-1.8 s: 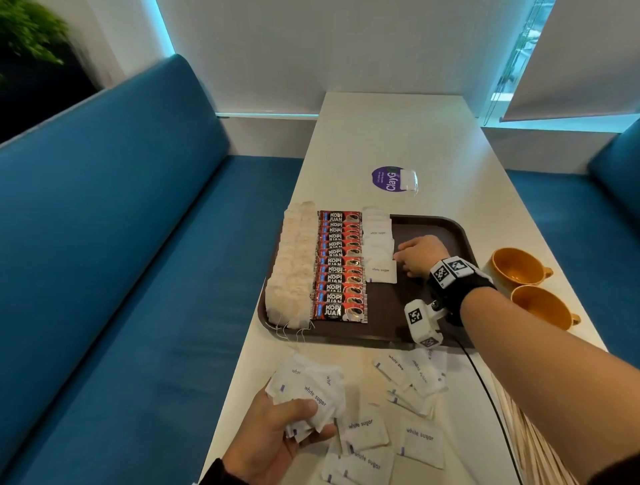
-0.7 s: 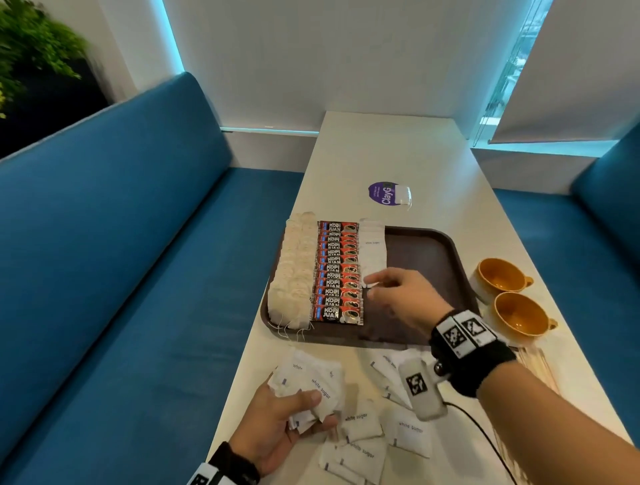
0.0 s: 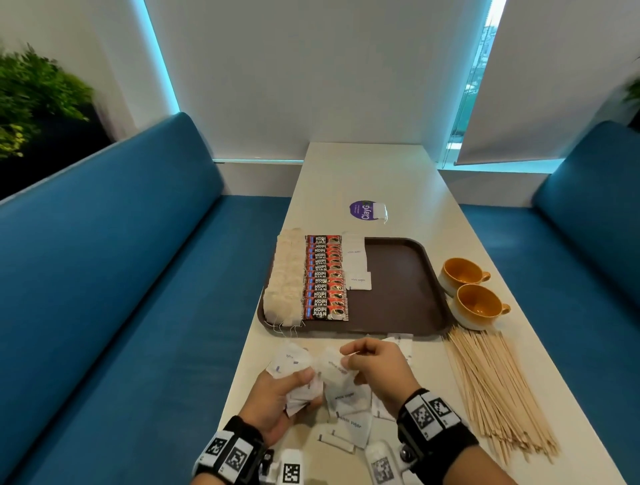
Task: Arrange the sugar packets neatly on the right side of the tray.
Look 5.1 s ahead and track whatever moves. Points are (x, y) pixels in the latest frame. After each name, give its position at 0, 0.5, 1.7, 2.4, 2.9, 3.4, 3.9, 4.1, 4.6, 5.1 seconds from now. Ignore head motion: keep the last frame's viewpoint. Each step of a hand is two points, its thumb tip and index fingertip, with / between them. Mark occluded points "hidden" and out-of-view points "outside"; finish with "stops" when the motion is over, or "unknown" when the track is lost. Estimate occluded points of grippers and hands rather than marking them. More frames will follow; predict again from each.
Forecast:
white sugar packet: (336, 366) (325, 375) (358, 292) stops
white sugar packet: hidden hidden hidden hidden hidden (325, 382) (326, 383) (323, 383) (359, 326) (360, 299)
left hand: (318, 375)/(319, 374) (323, 387)/(320, 370) (315, 396)/(316, 366) (317, 393)/(318, 364) (319, 382)/(320, 365) (315, 371)/(318, 364) (321, 389)/(320, 366) (315, 373)/(313, 361) (284, 345)/(306, 360) (307, 374)/(318, 363)
right hand: (344, 366)/(342, 357) (336, 372)/(345, 360) (367, 296)/(369, 288) (376, 284)/(375, 281) (323, 377)/(330, 360) (328, 375)/(326, 363) (333, 392)/(334, 379) (334, 393)/(332, 370) (368, 330)/(369, 322) (368, 304)/(367, 296)

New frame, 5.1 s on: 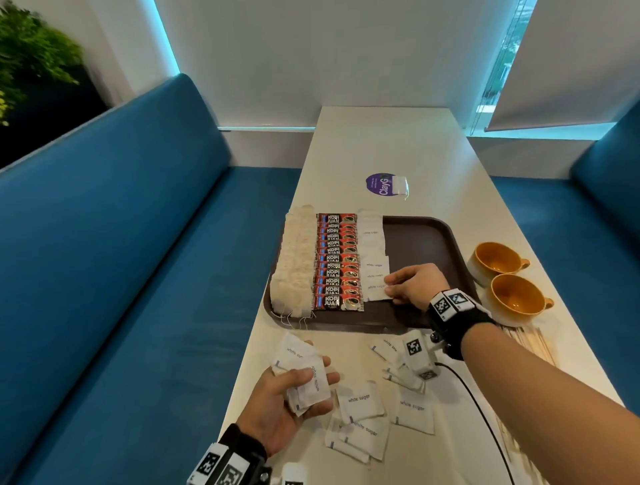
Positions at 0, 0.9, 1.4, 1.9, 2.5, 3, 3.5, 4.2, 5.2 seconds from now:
white sugar packet: hidden hidden (340, 371) (332, 373) (340, 375) (344, 391) (335, 371) (339, 364) (376, 298)
left hand: (317, 378)/(329, 362) (325, 387)/(329, 364) (323, 373)/(332, 364) (317, 375)/(323, 349) (331, 391)/(329, 366) (329, 381)/(328, 363) (327, 382)/(328, 365) (326, 379)/(328, 372) (323, 385)/(327, 363)
right hand: (386, 293)/(385, 284) (362, 343)/(364, 336) (344, 378)/(348, 367) (348, 391)/(349, 377) (356, 382)/(359, 359) (337, 376)/(328, 352) (346, 387)/(357, 374) (352, 380)/(350, 358) (383, 302)/(382, 296)

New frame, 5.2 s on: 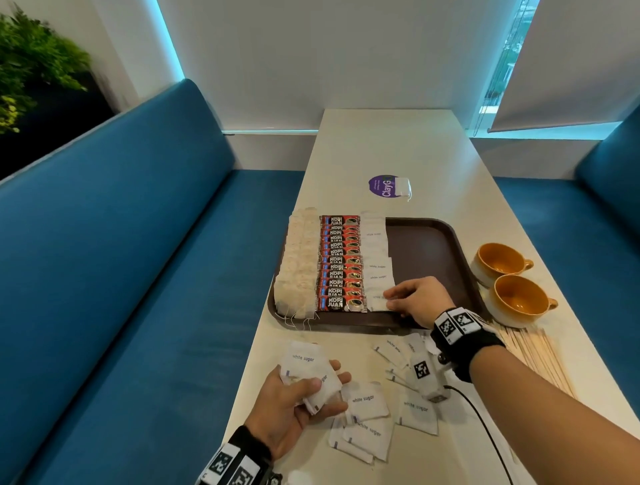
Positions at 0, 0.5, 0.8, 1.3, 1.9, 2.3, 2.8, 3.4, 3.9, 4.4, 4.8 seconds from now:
white sugar packet: hidden hidden hidden (343, 375) (344, 380) (362, 361) (379, 307) stops
left hand: (327, 386)/(331, 364) (331, 387)/(331, 361) (334, 385)/(333, 364) (340, 392)/(335, 369) (339, 388)/(332, 369) (322, 365)/(331, 365) (325, 400)/(331, 362) (336, 381)/(336, 363) (340, 392)/(333, 369) (339, 385)/(330, 361) (342, 400)/(331, 368)
right hand: (387, 303)/(386, 297) (365, 319)/(366, 318) (334, 385)/(342, 373) (360, 377)/(369, 361) (355, 398)/(351, 378) (375, 366)/(368, 352) (389, 307)/(385, 303) (343, 354)/(346, 348) (358, 381)/(366, 392) (366, 383)/(373, 380) (366, 391)/(377, 383)

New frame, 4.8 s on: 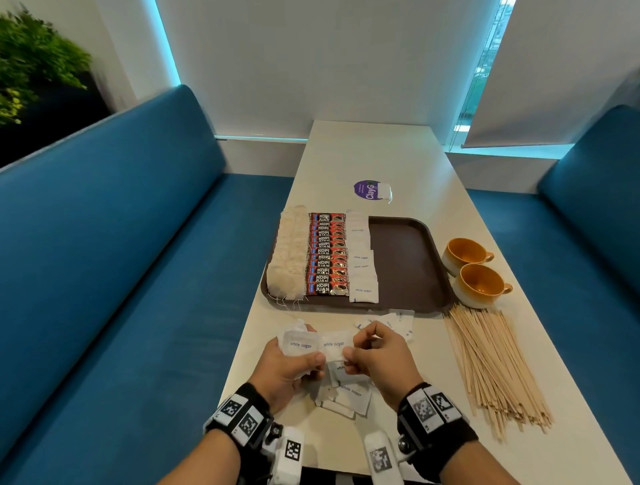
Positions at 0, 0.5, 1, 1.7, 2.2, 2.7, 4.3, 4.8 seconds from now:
white sugar packet: (337, 346) (336, 345) (364, 290) stops
white sugar packet: hidden hidden hidden hidden (326, 338) (347, 321) (386, 225) (380, 217)
left hand: (328, 362)/(318, 339) (328, 362)/(318, 337) (315, 345)/(315, 331) (313, 357)/(314, 329) (324, 355)/(321, 335) (316, 355)/(317, 327) (317, 341)/(319, 329) (313, 352)/(311, 342)
right hand: (348, 357)/(358, 348) (348, 356)/(343, 339) (373, 291)/(371, 282) (352, 288)/(360, 291) (332, 342)/(342, 343) (358, 321)/(364, 325) (394, 224)/(396, 224) (382, 222)/(388, 214)

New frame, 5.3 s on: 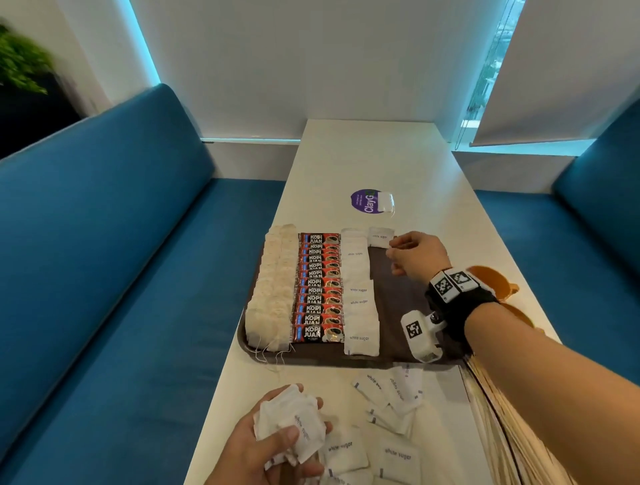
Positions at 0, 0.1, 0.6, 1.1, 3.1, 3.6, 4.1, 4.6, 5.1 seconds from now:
bunch of white sugar packets: (291, 422) (291, 424) (278, 431) (277, 440) (289, 438) (291, 430) (293, 424) (302, 428) (286, 436)
white sugar packet: hidden hidden (313, 444) (313, 455) (384, 250) (380, 244) (380, 244) (384, 261) (384, 261)
left hand: (305, 424)/(303, 392) (303, 438)/(303, 394) (308, 441)/(301, 405) (306, 434)/(304, 407) (292, 469)/(308, 412) unknown
right hand: (389, 253)/(392, 247) (377, 280)/(377, 276) (317, 450)/(322, 426) (335, 453)/(322, 444) (397, 258)/(398, 248) (388, 252)/(390, 244) (392, 246)/(396, 242) (349, 382)/(350, 376) (329, 450)/(333, 444)

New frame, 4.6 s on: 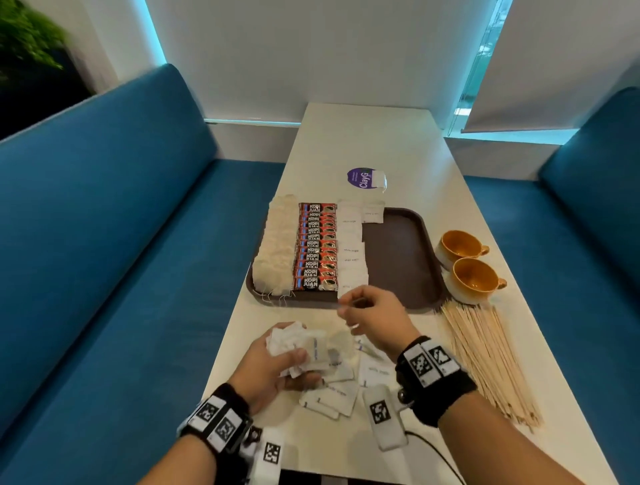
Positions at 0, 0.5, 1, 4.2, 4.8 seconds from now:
bunch of white sugar packets: (302, 348) (289, 351) (294, 355) (294, 350) (294, 359)
white sugar packet: hidden (319, 351) (332, 355) (374, 216) (374, 216)
left hand: (308, 360)/(303, 333) (309, 352)/(303, 336) (323, 354)/(319, 337) (310, 353)/(308, 346) (332, 375)/(318, 343)
right hand: (341, 311)/(342, 306) (323, 363)/(327, 360) (332, 366)/(337, 355) (351, 255)/(352, 255) (341, 347)/(342, 345)

